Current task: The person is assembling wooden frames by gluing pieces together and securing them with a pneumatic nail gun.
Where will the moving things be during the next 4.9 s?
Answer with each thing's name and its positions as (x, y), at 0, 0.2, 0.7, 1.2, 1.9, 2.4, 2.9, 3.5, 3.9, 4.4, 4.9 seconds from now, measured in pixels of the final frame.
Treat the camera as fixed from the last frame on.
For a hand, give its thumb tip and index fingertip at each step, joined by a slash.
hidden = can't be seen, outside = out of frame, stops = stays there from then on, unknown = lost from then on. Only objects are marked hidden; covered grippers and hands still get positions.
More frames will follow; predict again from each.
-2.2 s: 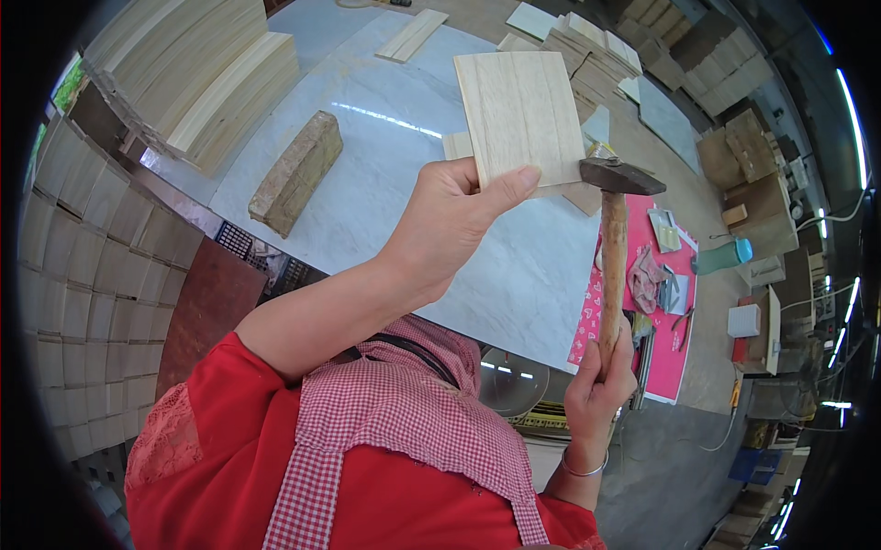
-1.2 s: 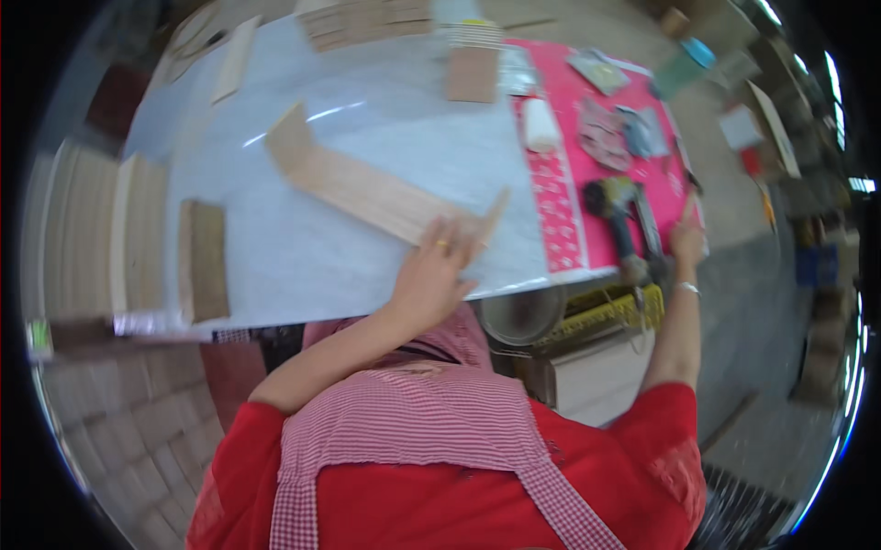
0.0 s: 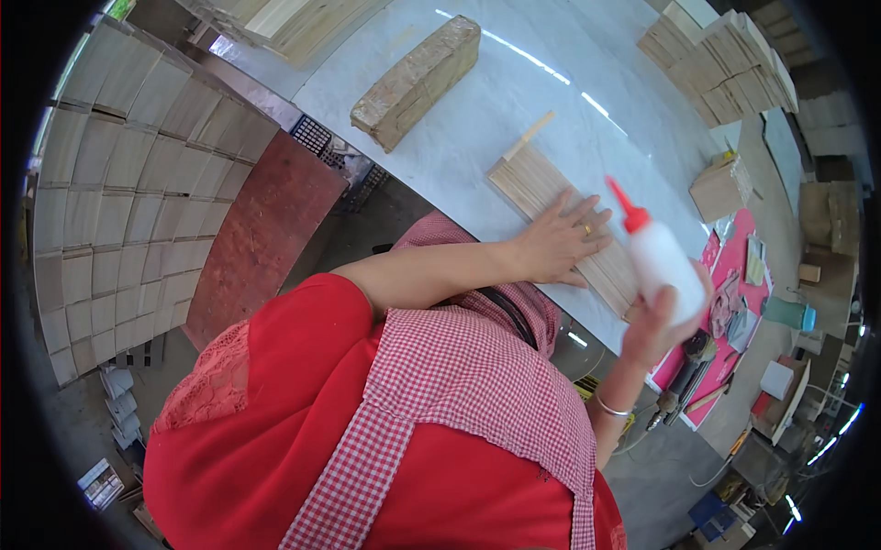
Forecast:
wooden frame with two short end pieces: (578, 231) (570, 231) (566, 230) (572, 228) (550, 197) (550, 193) (553, 188) (553, 190) (554, 206) stops
white glue bottle with red nozzle: (661, 265) (600, 229) (584, 207) (606, 178) (752, 316) (703, 355) (718, 330) (720, 335) (725, 274) (714, 260) (714, 260)
left hand: (587, 280)/(608, 241) (583, 272)/(599, 238) (590, 274)/(601, 241) (584, 283)/(600, 238) (546, 241)/(574, 197) (534, 226)/(562, 180) (532, 227)/(561, 180) (530, 225)/(562, 180) (538, 246)/(566, 199) outside outside
right hand: (670, 285)/(696, 267) (604, 249)/(655, 221) (577, 237)/(641, 197) (597, 208)/(656, 177) (753, 356)/(765, 327) (683, 370)/(718, 350) (692, 338)/(727, 327) (696, 346)/(723, 337) (708, 276)/(718, 286) (712, 280)/(717, 284) (705, 311)/(712, 312)

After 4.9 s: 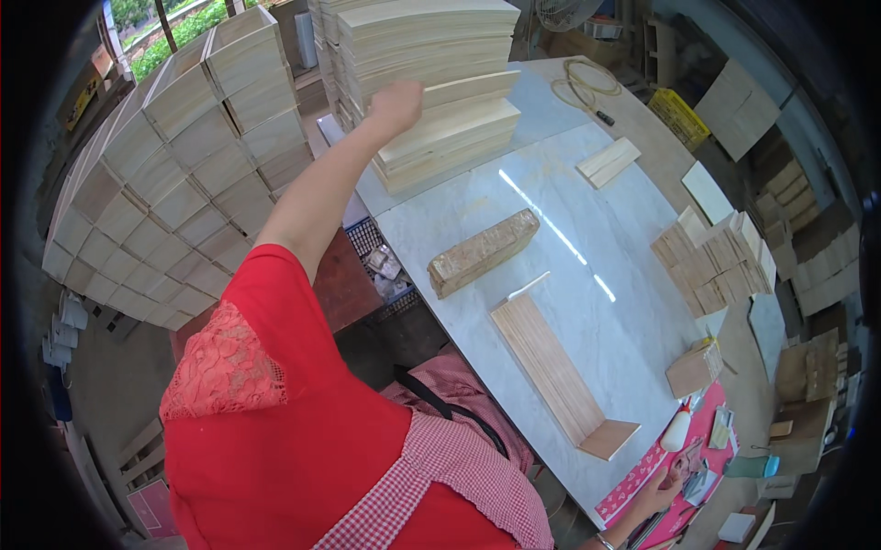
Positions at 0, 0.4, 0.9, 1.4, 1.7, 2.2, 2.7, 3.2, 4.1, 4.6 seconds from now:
wooden frame with two short end pieces: (551, 371) (551, 371) (551, 371) (551, 371) (551, 371) (601, 425) (591, 416) stops
long pale wooden plank: (452, 96) (484, 112) (645, 333) (619, 345) (604, 345) (579, 349) (571, 354) stops
left hand: (417, 112)/(412, 107) (434, 101)/(434, 98) (604, 290)/(631, 290) (617, 439)/(672, 400) (618, 460)/(679, 427) (590, 421)/(645, 382) (570, 425)/(621, 389) stops
right hand: (666, 470)/(672, 471) (683, 462)/(687, 459) (710, 429)/(704, 406) (668, 441)/(693, 432) (661, 442)/(688, 432) (572, 446)/(622, 414) (557, 431)/(609, 395) stops

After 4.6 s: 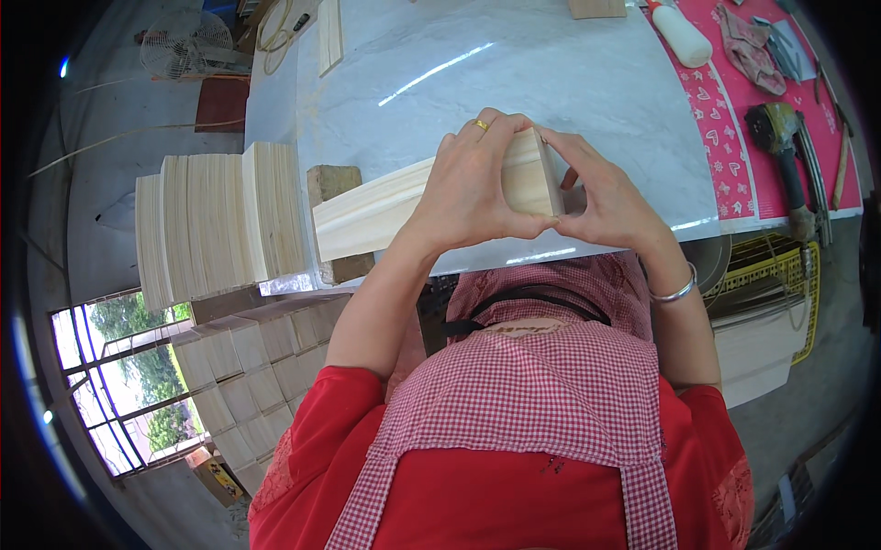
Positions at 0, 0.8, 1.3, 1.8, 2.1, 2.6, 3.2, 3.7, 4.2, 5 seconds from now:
wooden frame with two short end pieces: (555, 172) (549, 166) (547, 166) (552, 175) (549, 177) (545, 169) (551, 179) (549, 182) (546, 168) (399, 244)
right hand: (553, 220)/(543, 134) (551, 220)/(551, 195) (551, 219)/(549, 198) (554, 212)/(554, 138) (549, 210)/(543, 133) (561, 268)/(556, 204) (531, 141)/(527, 155) (531, 139)/(534, 160) (548, 201)/(527, 127) (779, 160)/(803, 142)

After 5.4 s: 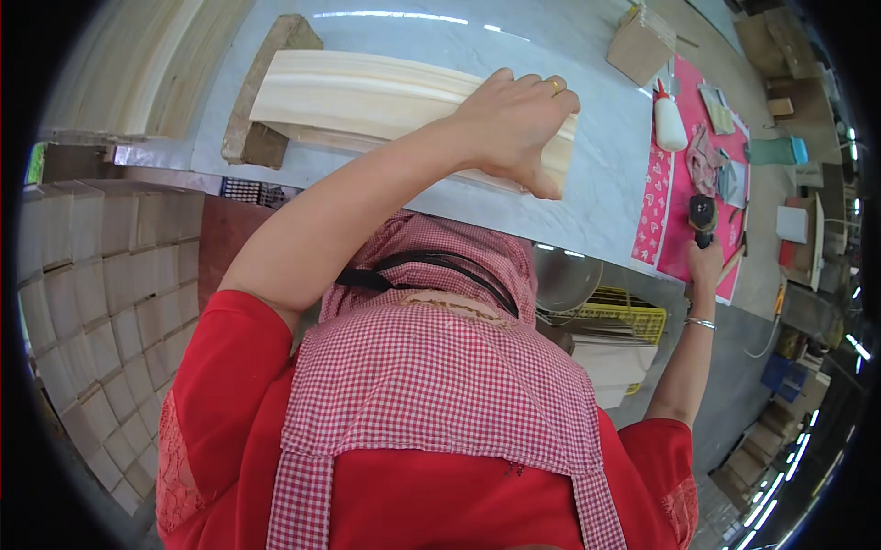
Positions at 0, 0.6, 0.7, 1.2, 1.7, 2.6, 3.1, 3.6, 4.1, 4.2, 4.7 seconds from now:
wooden frame with two short end pieces: (365, 143) (365, 143) (365, 143) (365, 143) (365, 143) (365, 143) (422, 159) (526, 176) (508, 171) (502, 170) (488, 163)
long pale wooden plank: (410, 99) (409, 95) (409, 96) (410, 98) (410, 102) (411, 105) (419, 110) (597, 158) (585, 158) (580, 156) (574, 157)
pneumatic nail gun: (702, 223) (690, 228) (685, 222) (676, 211) (686, 165) (673, 119) (728, 221) (749, 216) (708, 150) (693, 136) (660, 112)
left hand: (545, 185)/(566, 112) (542, 187)/(560, 117) (543, 187)/(561, 118) (547, 188)/(561, 123) (548, 193)/(554, 120) (550, 194)/(557, 122) (413, 170)/(397, 137) (539, 253)/(554, 225) (520, 90)/(534, 103) (522, 90)/(528, 104) (527, 93)/(511, 102)
right hand: (691, 238)/(710, 232) (675, 268)/(690, 224) (671, 269)/(683, 223) (668, 260)/(676, 215) (672, 210)/(681, 169) (666, 163)/(674, 130) (707, 252)/(725, 216) (727, 260)/(747, 223) (695, 207)/(703, 150) (682, 199)/(692, 147) (665, 178)/(663, 119)

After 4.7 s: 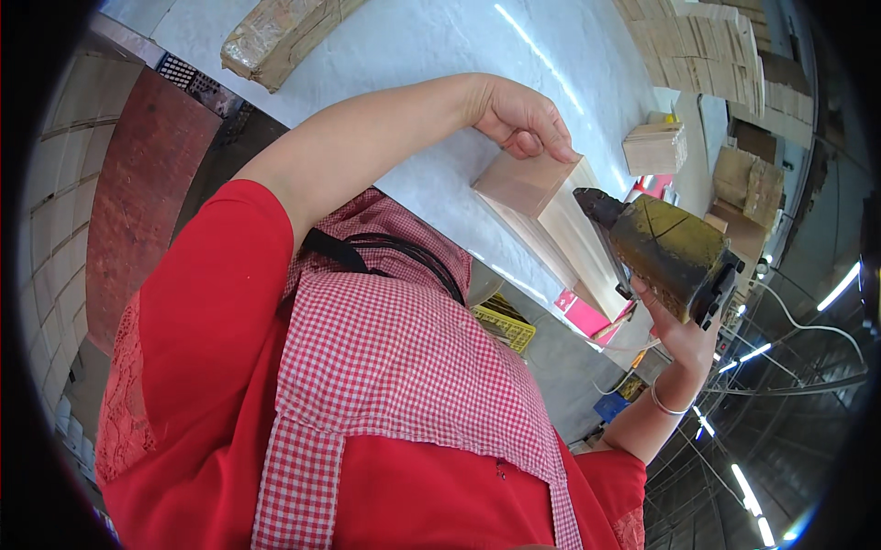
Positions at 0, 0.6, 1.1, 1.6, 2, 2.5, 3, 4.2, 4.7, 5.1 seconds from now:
wooden frame with two short end pieces: (534, 228) (538, 237) (539, 242) (537, 242) (541, 244) (546, 239) (544, 240) (502, 192) (525, 218) (521, 217)
long pale wooden plank: (580, 238) (579, 239) (587, 238) (586, 237) (585, 238) (596, 186) (596, 181) (558, 138) (579, 163) (574, 158)
pneumatic nail gun: (663, 254) (661, 246) (680, 231) (675, 211) (674, 208) (645, 267) (642, 263) (611, 282) (602, 296) (602, 296)
left hand: (574, 161)/(555, 158) (525, 219)/(576, 151) (524, 216)/(576, 156) (521, 216)/(576, 155) (520, 221)/(573, 147) (525, 180)/(557, 135) (523, 178)/(554, 136) (465, 76)/(440, 76) (506, 92)/(484, 68) (464, 162)/(463, 158)
right hand: (635, 292)/(660, 256) (634, 282)/(654, 251) (645, 264)/(669, 234) (644, 243)/(665, 211) (647, 234)/(660, 210) (622, 304)/(644, 267) (618, 298)/(640, 261) (591, 298)/(615, 292) (625, 234)/(643, 239) (618, 194)/(633, 209)

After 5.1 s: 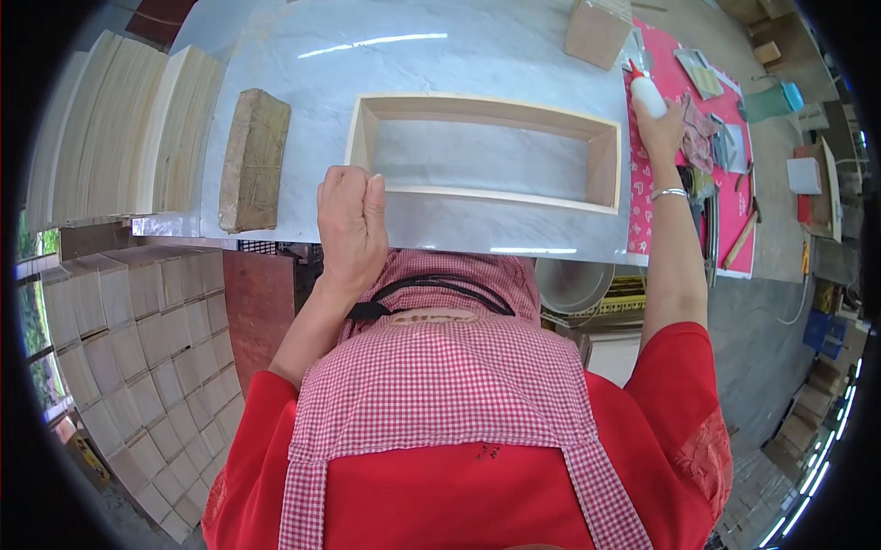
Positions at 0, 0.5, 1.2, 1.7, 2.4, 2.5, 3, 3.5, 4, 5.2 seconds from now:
wooden frame with two short end pieces: (482, 195) (479, 188) (491, 190) (491, 189) (490, 190) (491, 191) (494, 194) (488, 196) (484, 194) (454, 180)
white glue bottle with red nozzle: (647, 95) (575, 136) (418, 172) (426, 118) (498, 94) (509, 97) (602, 123) (668, 156) (686, 172) (471, 189)
long pale wooden plank: (489, 111) (473, 106) (503, 101) (441, 95) (478, 104) (481, 103) (494, 110) (490, 111) (492, 112) (505, 108)
left hand: (384, 192)/(379, 191) (478, 238)/(486, 221) (482, 242)/(491, 227) (485, 235)/(489, 222) (482, 232)/(485, 220) (482, 232)/(486, 221) (476, 232)/(478, 225) (471, 237)/(473, 221) (469, 234)/(467, 224) (479, 244)/(480, 234)
right hand: (633, 99)/(665, 102) (598, 140)/(623, 116) (437, 189)/(460, 121) (440, 130)/(469, 75) (506, 100)/(544, 58) (519, 101)/(555, 61) (608, 125)/(642, 101) (671, 155)/(700, 142) (687, 172)/(716, 161) (489, 190)/(525, 146)

